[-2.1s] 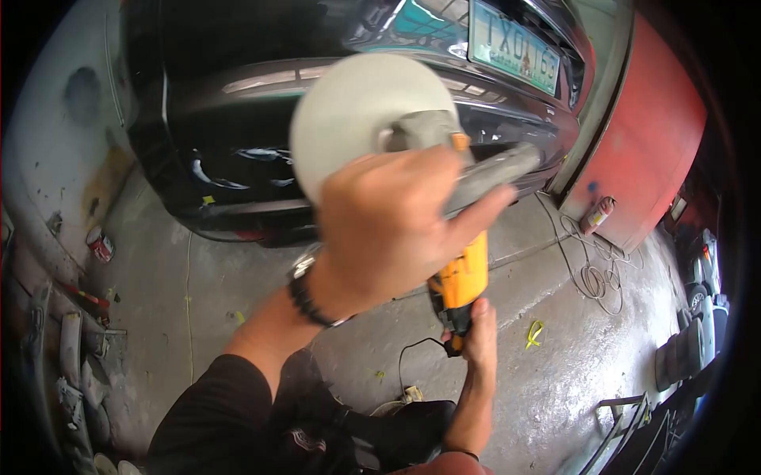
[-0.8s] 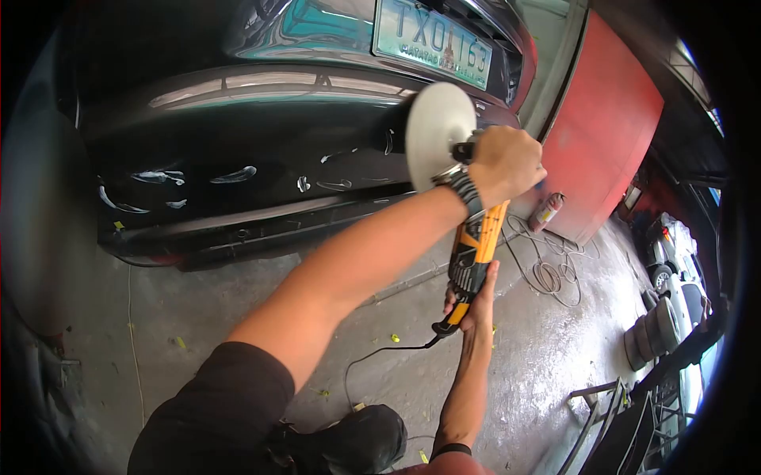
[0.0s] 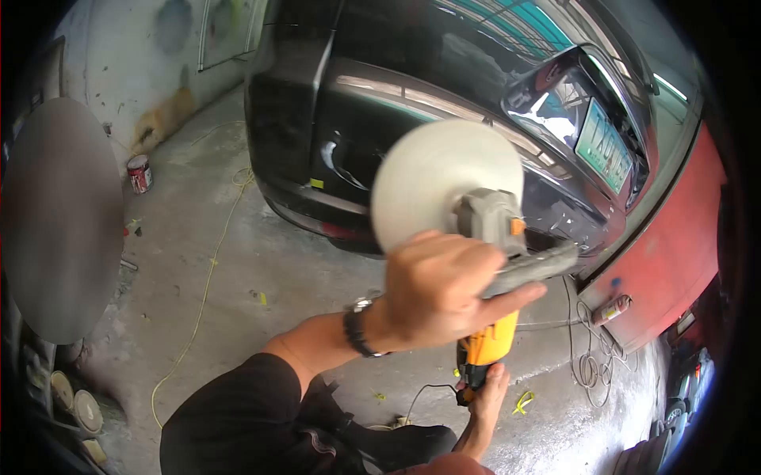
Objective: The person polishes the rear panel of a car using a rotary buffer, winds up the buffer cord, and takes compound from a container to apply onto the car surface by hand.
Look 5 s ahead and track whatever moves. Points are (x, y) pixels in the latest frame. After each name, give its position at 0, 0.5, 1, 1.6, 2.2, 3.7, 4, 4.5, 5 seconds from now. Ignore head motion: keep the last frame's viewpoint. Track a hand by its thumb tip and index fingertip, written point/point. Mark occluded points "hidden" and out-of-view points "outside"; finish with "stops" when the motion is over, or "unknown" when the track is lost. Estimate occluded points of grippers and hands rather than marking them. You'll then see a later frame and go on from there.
orange rotary buffer with white pad and black cord: (482, 237) (301, 209) (445, 238) (481, 257) (410, 240) (431, 241) (537, 261) (467, 237) (367, 262)
left hand: (523, 290)/(491, 274) (245, 207)/(218, 204) (472, 298)/(442, 279) (505, 323)/(474, 287) (413, 325)/(372, 289) (446, 313)/(394, 275) (573, 306)/(556, 277) (485, 305)/(446, 279) (311, 314)/(295, 292)
right hand: (502, 364)/(472, 363) (361, 333)/(374, 326) (435, 346)/(403, 340) (458, 359)/(431, 341) (412, 335)/(402, 313) (419, 331)/(409, 313) (496, 337)/(461, 321) (452, 341)/(420, 330) (404, 353)/(419, 341)

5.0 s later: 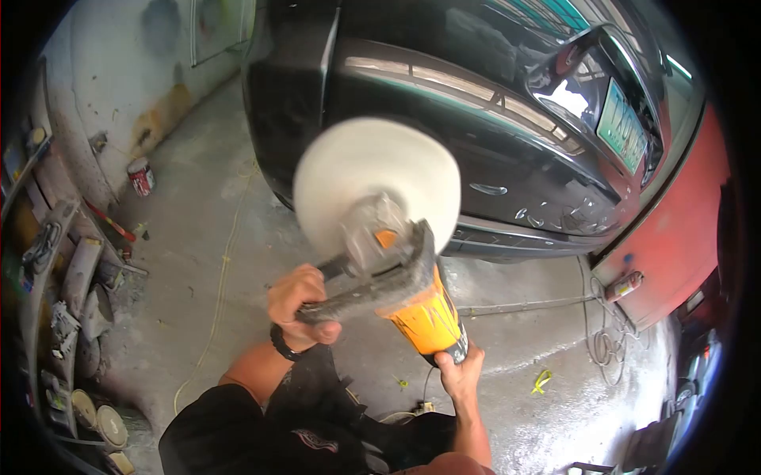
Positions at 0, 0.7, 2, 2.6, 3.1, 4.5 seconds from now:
orange rotary buffer with white pad and black cord: (392, 261) (391, 253) (412, 234) (572, 259) (472, 230) (342, 209)
left hand: (340, 330)/(319, 302) (312, 318)/(311, 296) (397, 330)/(347, 281) (614, 303)/(603, 280) (480, 319)/(446, 292) (359, 317)/(315, 289)
right hand: (432, 351)/(446, 335) (449, 370)/(474, 350) (434, 332)/(436, 312) (541, 331)/(505, 316) (461, 332)/(437, 316) (316, 291)/(306, 262)

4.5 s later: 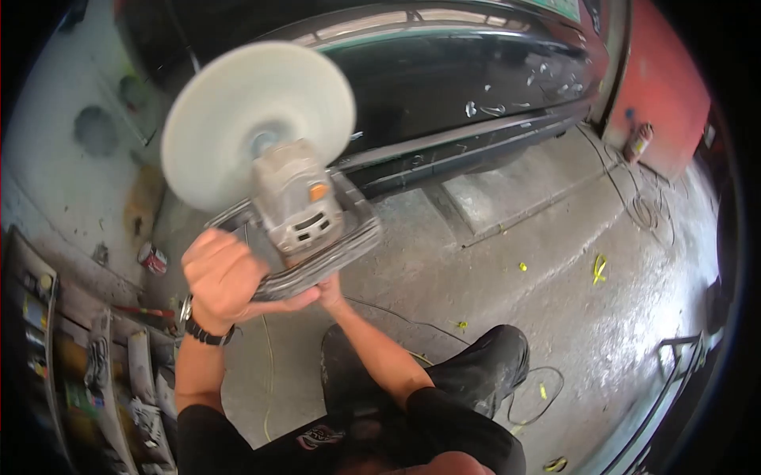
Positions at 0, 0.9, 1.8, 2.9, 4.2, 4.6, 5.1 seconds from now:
orange rotary buffer with white pad and black cord: (291, 196) (370, 170) (379, 163) (304, 197) (395, 150) (407, 147) (497, 129)
left hand: (316, 285)/(256, 278) (406, 260)/(378, 249) (442, 256)/(448, 242) (377, 290)/(366, 278) (460, 236)/(422, 209) (469, 226)/(440, 201) (544, 186)/(538, 156)
right hand: (319, 277)/(305, 255) (327, 267)/(302, 247) (338, 254)/(301, 237) (299, 284)/(273, 259) (396, 248)/(354, 242) (400, 248)/(362, 247) (459, 224)/(415, 227)

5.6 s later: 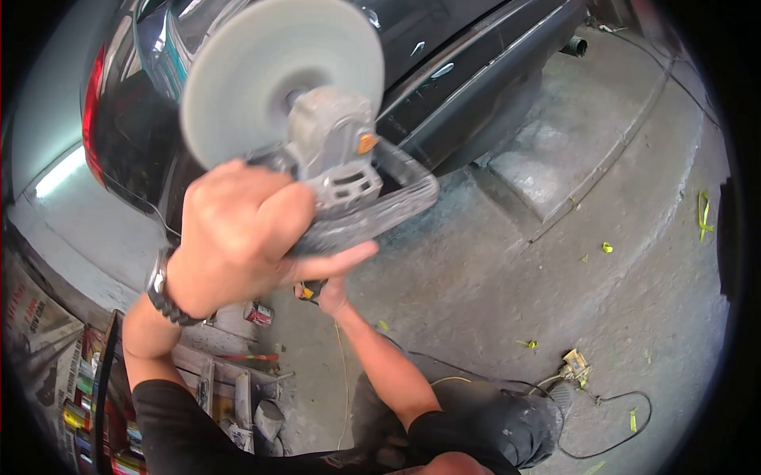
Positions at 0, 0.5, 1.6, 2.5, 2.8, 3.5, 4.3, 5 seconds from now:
orange rotary buffer with white pad and black cord: (321, 148) (261, 241) (251, 265) (292, 180) (278, 148) (243, 279) (251, 258) (243, 266)
left hand: (336, 242)/(282, 224) (249, 332)/(207, 320) (195, 346)/(188, 339) (266, 296)/(214, 278) (262, 275)/(216, 253) (183, 342)/(175, 336) (200, 340)/(174, 330) (199, 337)/(191, 329)
right hand: (341, 267)/(298, 260) (300, 311)/(286, 303) (254, 333)/(253, 322) (310, 285)/(276, 272) (327, 275)/(292, 264) (281, 333)/(280, 327) (305, 329)/(313, 319) (321, 336)/(342, 328)

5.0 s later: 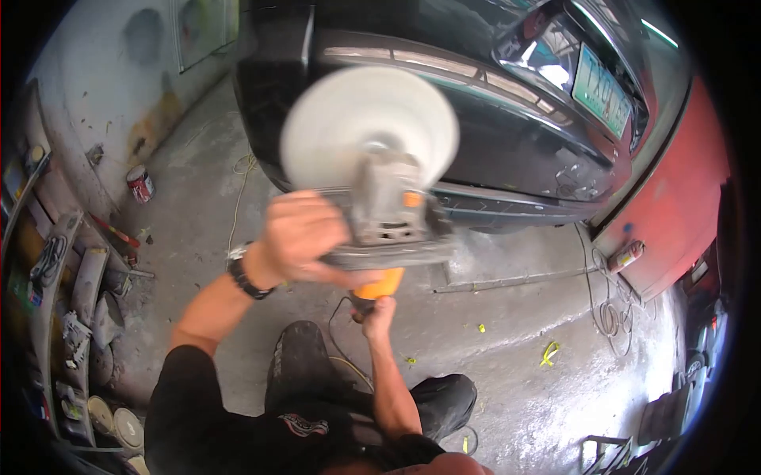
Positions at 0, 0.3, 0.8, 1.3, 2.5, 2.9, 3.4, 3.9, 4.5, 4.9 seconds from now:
orange rotary buffer with white pad and black cord: (383, 202) (457, 198) (371, 219) (363, 182) (538, 211) (454, 191) (332, 192) (484, 198) (340, 293) (127, 343)
left hand: (376, 274)/(332, 246) (488, 258)/(446, 227) (325, 271)/(295, 261) (286, 234)/(273, 221) (585, 260)/(565, 241) (465, 273)/(418, 242) (361, 274)/(322, 247) (524, 268)/(517, 235) (506, 209)/(397, 281) (98, 253)/(87, 316)
right hand: (379, 299)/(358, 292) (457, 307)/(428, 287) (423, 319)/(424, 318) (427, 303)/(438, 304) (524, 293)/(487, 280) (428, 291)/(407, 282) (331, 275)/(307, 262) (465, 289)/(426, 278) (424, 395)/(403, 438) (481, 341)/(427, 378)

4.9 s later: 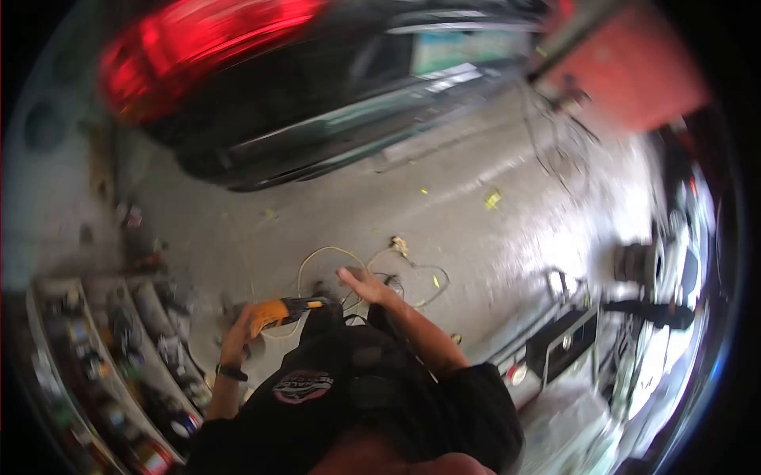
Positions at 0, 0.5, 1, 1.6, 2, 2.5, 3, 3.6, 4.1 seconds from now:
orange rotary buffer with white pad and black cord: (264, 315) (295, 316) (350, 292) (340, 288) (322, 279) hidden hidden (440, 266) (437, 261)
left hand: (246, 306)/(250, 319) (251, 313)/(260, 329) (325, 287)/(331, 307) (298, 273)/(305, 295) (287, 256)/(290, 277) (335, 230)/(333, 254) (369, 238)/(369, 265) (410, 255)/(414, 278) (394, 243)/(410, 273)
right hand: (338, 272)/(338, 277) (589, 365)/(562, 324) unknown

